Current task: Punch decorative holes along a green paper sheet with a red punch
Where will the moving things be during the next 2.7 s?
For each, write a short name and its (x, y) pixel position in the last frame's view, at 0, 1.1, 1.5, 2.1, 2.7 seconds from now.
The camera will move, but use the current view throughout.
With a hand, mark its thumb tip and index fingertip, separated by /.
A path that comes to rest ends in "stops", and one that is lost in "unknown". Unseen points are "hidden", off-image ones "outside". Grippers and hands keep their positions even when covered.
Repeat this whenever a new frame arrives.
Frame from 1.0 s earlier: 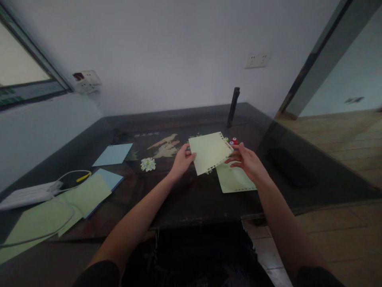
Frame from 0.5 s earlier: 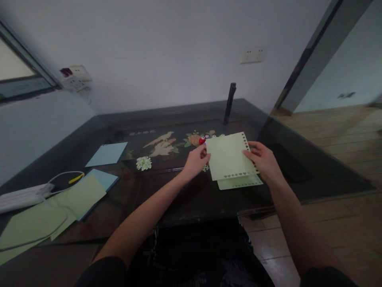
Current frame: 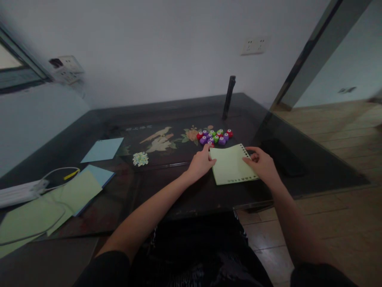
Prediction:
left hand: (215, 161)/(213, 147) (223, 186)/(225, 173) (223, 185)/(225, 174) (223, 188)/(224, 172) (185, 138)/(188, 133)
right hand: (244, 158)/(245, 150) (246, 163)/(244, 155) (244, 163)/(243, 155) (247, 161)/(244, 154) (182, 143)/(181, 136)

